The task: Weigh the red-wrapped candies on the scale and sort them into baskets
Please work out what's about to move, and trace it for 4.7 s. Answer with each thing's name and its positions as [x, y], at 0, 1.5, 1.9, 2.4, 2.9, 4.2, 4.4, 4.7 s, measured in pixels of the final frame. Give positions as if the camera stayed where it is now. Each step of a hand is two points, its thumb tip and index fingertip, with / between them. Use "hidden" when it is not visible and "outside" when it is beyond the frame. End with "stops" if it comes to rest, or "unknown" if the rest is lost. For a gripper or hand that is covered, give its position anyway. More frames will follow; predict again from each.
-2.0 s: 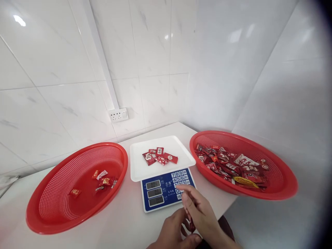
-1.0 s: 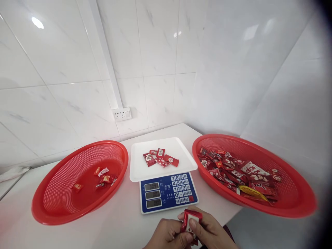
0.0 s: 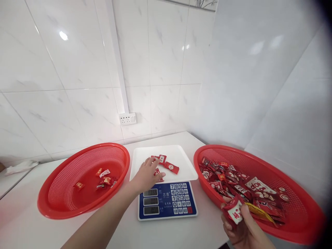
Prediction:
red and white candy packet: [235, 211] [240, 195] hidden hidden hidden hidden hidden hidden
red plastic basket: [85, 179] [85, 179] [85, 179] [85, 179] [85, 179] hidden hidden outside
red plastic basket: hidden hidden hidden outside outside outside [6, 202] [50, 192]
left hand: [164, 173]/[161, 160] [153, 199]/[157, 196] [131, 201]/[134, 196] [121, 195]/[122, 182] [108, 206]/[110, 197] unknown
right hand: [239, 203]/[231, 198] [240, 196]/[235, 190] [246, 193]/[232, 183] [224, 208]/[211, 197] [182, 246]/[173, 248] [183, 237]/[171, 231] [183, 237]/[171, 228] [183, 236]/[171, 223]

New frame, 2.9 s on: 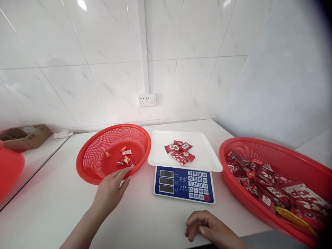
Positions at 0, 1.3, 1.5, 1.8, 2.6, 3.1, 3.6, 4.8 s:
red plastic basket: [114, 153] hidden hidden [47, 169] stops
red plastic basket: [6, 166] [6, 166] [45, 162] [82, 158] [114, 154] [107, 154] stops
red candy with round white label: [172, 148] [172, 148] [172, 148] [172, 148] [172, 148] [172, 148] [174, 147] [134, 136]
right hand: [198, 227]/[187, 225] [199, 219]/[186, 210] [199, 219]/[187, 208] [199, 218]/[187, 204] [198, 216]/[186, 201] [199, 216]/[186, 200] stops

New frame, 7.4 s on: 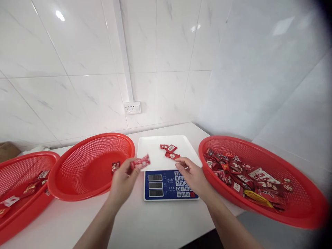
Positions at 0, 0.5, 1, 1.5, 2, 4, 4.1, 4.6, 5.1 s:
red candy with white spots: [141, 163] [111, 177] [111, 177] [111, 177] hidden hidden hidden hidden hidden
long red candy with round logo: [172, 156] [169, 157] [169, 156] [150, 168] [108, 172] stops
red candy with white rectangular label: [172, 148] [172, 148] [172, 148] [172, 148] [164, 148] [98, 160] stops
small red candy: [164, 147] [164, 147] [164, 147] [164, 147] [162, 146] hidden hidden [125, 161] [125, 161]
red and black candy: hidden hidden hidden hidden hidden hidden hidden [242, 154] [188, 137]
left hand: [142, 165]/[141, 162] [147, 166]/[147, 162] [159, 170]/[160, 166] [148, 163]/[148, 159] [129, 167]/[129, 156] [143, 164]/[141, 157] [149, 164]/[146, 158] [160, 170]/[159, 164] [159, 172]/[160, 166]
right hand: [177, 163]/[175, 162] [178, 157]/[174, 154] [171, 160]/[169, 157] [161, 167]/[158, 160] [164, 151]/[162, 146] [224, 186]/[212, 170] [223, 183]/[212, 170] [232, 155]/[232, 151] [183, 139]/[183, 139]

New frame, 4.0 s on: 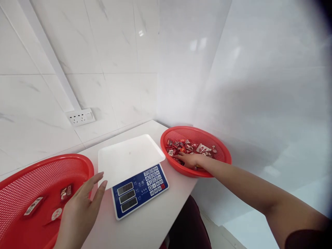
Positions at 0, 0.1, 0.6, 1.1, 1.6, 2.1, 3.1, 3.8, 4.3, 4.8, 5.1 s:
red candy with white lettering: hidden hidden hidden [141, 151] [126, 166] stops
red candy with yellow lettering: hidden hidden hidden [147, 145] [131, 150] stops
red and black candy: hidden hidden [188, 140] [148, 137] [134, 157] stops
red candy with white pattern: hidden hidden hidden hidden hidden hidden [177, 138] [143, 148] stops
dark red candy packet: hidden hidden hidden hidden hidden hidden hidden [155, 154] [145, 154] [145, 158] [147, 160]
left hand: [104, 184]/[102, 175] [111, 181]/[108, 174] [126, 181]/[125, 175] [124, 185]/[125, 177] [112, 183]/[113, 176] [117, 185]/[118, 177] [119, 187]/[120, 177] [117, 186]/[119, 176] [116, 186]/[120, 177] stops
right hand: [184, 168]/[174, 159] [183, 167]/[174, 159] [184, 142]/[183, 139] [145, 140]/[145, 140] [142, 149]/[141, 139] [175, 150]/[174, 148] [177, 142]/[178, 143] [143, 150]/[145, 146] [137, 148]/[137, 147] [143, 154]/[141, 152] [143, 160]/[142, 161]

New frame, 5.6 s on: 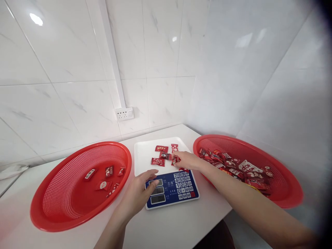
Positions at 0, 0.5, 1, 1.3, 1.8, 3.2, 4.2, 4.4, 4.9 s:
red candy with white lettering: [158, 162] [158, 162] [158, 162] [158, 162] [158, 162] [158, 163] [160, 164] [164, 164] [164, 164]
red candy with white pattern: [175, 148] [175, 148] [175, 148] [175, 148] [175, 148] [175, 148] [175, 148] [175, 148] [169, 152]
dark red candy packet: [182, 167] [166, 176] [163, 179] [149, 168] [148, 169] [145, 167] stops
left hand: [156, 180]/[159, 172] [165, 185]/[164, 180] [160, 179]/[161, 182] [144, 168]/[145, 168] [143, 167]/[144, 167] [140, 166]/[140, 165] stops
right hand: [175, 166]/[172, 161] [166, 178]/[162, 167] [164, 181]/[161, 170] [172, 169]/[170, 159] [171, 170]/[169, 162] [158, 168]/[155, 160] [159, 161]/[159, 151] [157, 159]/[158, 151] [166, 155]/[167, 148]

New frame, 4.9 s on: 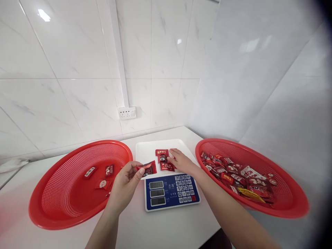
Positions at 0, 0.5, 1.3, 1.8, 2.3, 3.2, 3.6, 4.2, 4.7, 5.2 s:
red plastic basket: hidden hidden hidden hidden hidden [36, 202] [57, 195] [83, 186] stops
red candy with white lettering: [167, 167] [167, 167] [167, 167] [167, 167] [167, 167] [167, 167] [167, 167] [164, 166] [161, 165] [128, 163]
dark red candy packet: [148, 169] [149, 169] [176, 201] [188, 210] [203, 202] [191, 221] [189, 222] [181, 221] stops
left hand: [143, 168]/[144, 167] [144, 168]/[144, 167] [176, 200]/[176, 202] [190, 199]/[190, 216] [185, 169]/[177, 154] [122, 163]/[115, 149] unknown
right hand: [168, 157]/[169, 150] [176, 167]/[173, 157] [174, 204]/[177, 213] [190, 204]/[181, 212] [204, 200]/[195, 198] [191, 220]/[186, 224] [189, 222]/[185, 226] [178, 221]/[177, 224] stops

